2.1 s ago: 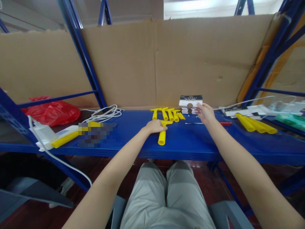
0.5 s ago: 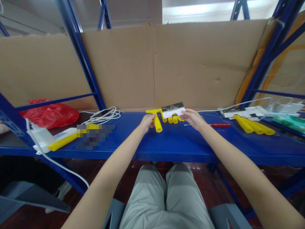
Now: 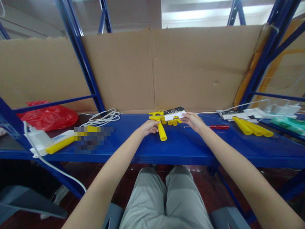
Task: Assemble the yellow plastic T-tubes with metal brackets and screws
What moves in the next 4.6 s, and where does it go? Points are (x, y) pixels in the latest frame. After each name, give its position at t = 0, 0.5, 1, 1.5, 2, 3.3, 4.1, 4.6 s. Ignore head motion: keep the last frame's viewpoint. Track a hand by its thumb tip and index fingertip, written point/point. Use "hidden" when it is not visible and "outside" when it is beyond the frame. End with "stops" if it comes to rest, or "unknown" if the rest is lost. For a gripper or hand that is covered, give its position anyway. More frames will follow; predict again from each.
yellow plastic T-tube: (161, 128) (153, 121) (153, 120) (161, 122) (163, 123) (161, 123) (168, 131) (170, 129)
black and white card sleeve: (174, 113) (170, 117) (164, 120) (163, 119) (160, 118) (157, 116) (160, 116) (164, 113)
left hand: (160, 122)/(161, 122) (149, 116)/(150, 116) (152, 114)/(152, 116) (153, 117)/(154, 117) (154, 118)/(157, 116) (142, 113)/(149, 112) (153, 114)/(157, 115) (153, 113)/(156, 113)
right hand: (181, 114)/(181, 114) (178, 116)/(177, 116) (172, 121)/(171, 119) (170, 121)/(169, 120) (167, 119)/(167, 119) (163, 118)/(165, 119) (168, 117)/(169, 118) (171, 114)/(173, 116)

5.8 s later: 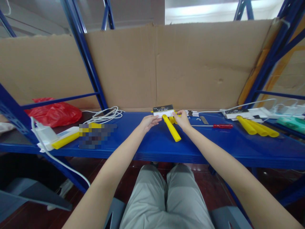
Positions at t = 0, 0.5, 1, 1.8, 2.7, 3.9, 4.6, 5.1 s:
yellow plastic T-tube: (170, 127) (170, 127) (170, 127) (173, 128) (178, 123) (256, 123) stops
black and white card sleeve: (163, 111) (162, 112) (162, 110) (162, 113) (169, 105) (241, 113) (244, 113) (244, 113)
left hand: (159, 116)/(159, 114) (159, 117)/(158, 115) (158, 116)/(158, 114) (159, 117)/(160, 116) (161, 113)/(161, 115) (165, 119)/(165, 120) (162, 118)/(163, 119) (153, 119)/(152, 119)
right hand: (172, 112)/(176, 113) (165, 124)/(166, 117) (165, 125)/(164, 111) (167, 127)/(160, 115) (173, 119)/(166, 109) (243, 118)/(241, 115) (246, 114)/(247, 114) (219, 98)/(216, 96)

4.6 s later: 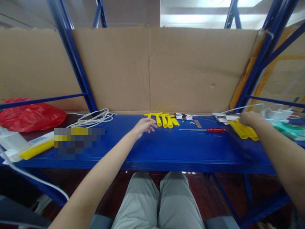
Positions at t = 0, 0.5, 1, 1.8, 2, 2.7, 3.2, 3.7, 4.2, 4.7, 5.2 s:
yellow plastic T-tube: (149, 117) (149, 117) (149, 117) (146, 121) (145, 121) (143, 124) (141, 129) (143, 132) (147, 134) stops
left hand: (155, 122)/(156, 123) (145, 123)/(145, 123) (152, 127)/(151, 124) (147, 126)/(145, 124) (144, 126)/(144, 123) (144, 127)/(144, 122) (146, 130)/(148, 124) (152, 131)/(155, 125) (158, 134)/(159, 130) stops
right hand: (238, 118)/(238, 118) (212, 102)/(209, 101) (200, 117)/(198, 116) (202, 121)/(200, 121) (202, 122)/(200, 121) (202, 122)/(200, 122) (202, 121)/(200, 121) (201, 121)/(200, 121) (199, 122)/(202, 124) (195, 120)/(203, 123) (198, 117)/(199, 120)

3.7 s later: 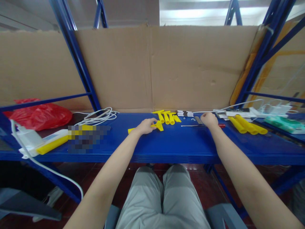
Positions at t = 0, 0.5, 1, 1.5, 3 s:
flat gray metal bracket: (198, 120) (198, 120) (198, 120) (199, 116) (168, 126)
left hand: (155, 127)/(157, 122) (161, 130)/(161, 127) (162, 131)/(163, 128) (162, 131)/(162, 128) (162, 128)/(166, 124)
right hand: (202, 117)/(201, 118) (200, 119)/(203, 120) (196, 117)/(203, 120) (199, 114)/(200, 116) (169, 130)/(174, 133)

